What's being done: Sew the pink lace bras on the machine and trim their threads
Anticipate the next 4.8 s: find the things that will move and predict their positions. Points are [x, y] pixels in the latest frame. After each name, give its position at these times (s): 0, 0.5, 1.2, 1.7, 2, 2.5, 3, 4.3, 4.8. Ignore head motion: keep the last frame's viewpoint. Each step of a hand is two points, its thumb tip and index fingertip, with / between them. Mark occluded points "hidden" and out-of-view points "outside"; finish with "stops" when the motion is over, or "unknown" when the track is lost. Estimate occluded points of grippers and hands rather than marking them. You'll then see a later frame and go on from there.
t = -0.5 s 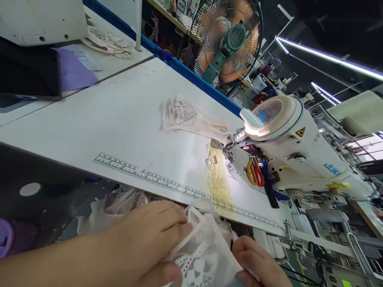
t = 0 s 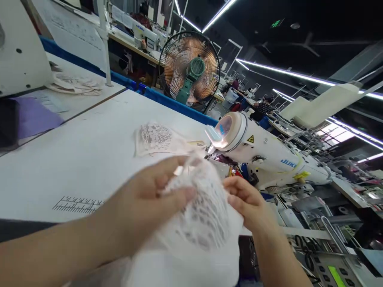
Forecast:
pale pink lace bra: [194, 219] [155, 155] [155, 150] [161, 149] [162, 148] [162, 147] [164, 145] [165, 142] [169, 165]
right hand: [230, 201]/[223, 196] [203, 177]/[198, 178] [210, 194]/[205, 189] [210, 201]/[204, 192] [209, 201]/[205, 189] [206, 200]/[203, 188] [200, 195]/[200, 182] [182, 191]/[183, 182] [213, 191]/[206, 193]

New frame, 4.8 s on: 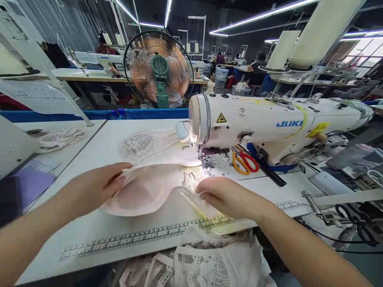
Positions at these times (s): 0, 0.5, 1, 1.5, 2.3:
pale pink lace bra: [144, 187] [135, 192] [160, 188] [138, 178] [142, 172]
right hand: [205, 195]/[199, 199] [202, 180]/[197, 182] [189, 186]/[185, 181] [199, 193]/[194, 186] [203, 194]/[199, 183]

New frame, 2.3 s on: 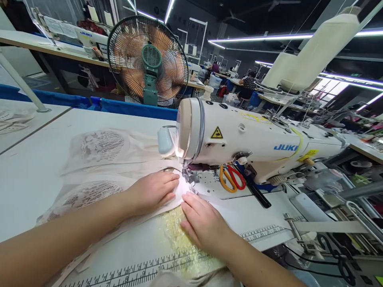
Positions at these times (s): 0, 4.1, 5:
pale pink lace bra: [102, 191] [109, 130] [109, 130]
pale pink lace bra: hidden [90, 191] [99, 181]
right hand: [182, 223]/[179, 206] [186, 221]/[178, 212] [189, 231]/[182, 216]

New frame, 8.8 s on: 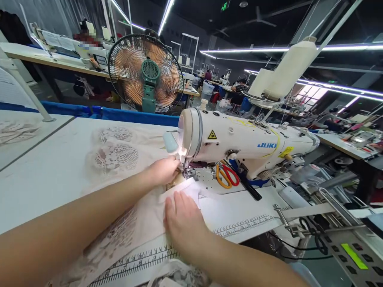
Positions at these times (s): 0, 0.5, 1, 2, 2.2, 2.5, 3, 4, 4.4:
pale pink lace bra: [129, 215] [122, 193] [124, 195] [125, 188] [125, 187] [125, 185] [125, 183] [123, 176] [120, 180]
right hand: [167, 215]/[168, 202] [164, 227]/[165, 209] [178, 241]/[174, 216] [179, 223]/[176, 206] [179, 223]/[177, 206] [181, 218]/[179, 200] [185, 207]/[183, 193] [184, 210]/[182, 195] [191, 270]/[186, 270]

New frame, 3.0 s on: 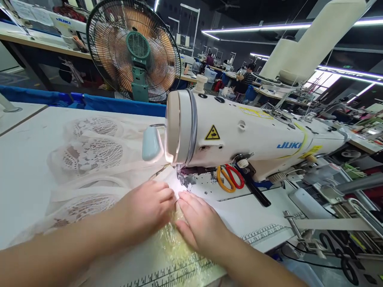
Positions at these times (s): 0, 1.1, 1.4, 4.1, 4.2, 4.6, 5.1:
pale pink lace bra: [96, 195] [93, 186] [94, 188] [98, 146] stops
pale pink lace bra: hidden hidden hidden [81, 205] [79, 207] [20, 231] [50, 224]
left hand: [172, 210]/[174, 207] [164, 186]/[171, 189] [105, 225]/[100, 232] unknown
right hand: [176, 223]/[174, 202] [175, 227]/[174, 205] outside [170, 208]/[161, 198] [171, 208]/[160, 200] [173, 219]/[169, 222] [178, 216]/[172, 212]

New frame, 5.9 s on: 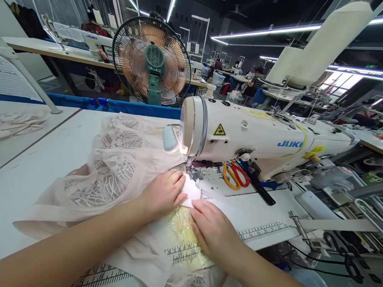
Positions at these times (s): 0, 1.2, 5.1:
pale pink lace bra: [105, 185] [102, 184] [81, 244]
left hand: [185, 193]/[185, 179] [182, 189]/[182, 183] [77, 172]/[92, 181]
right hand: [195, 223]/[188, 213] [186, 231]/[180, 215] [200, 222]/[205, 236]

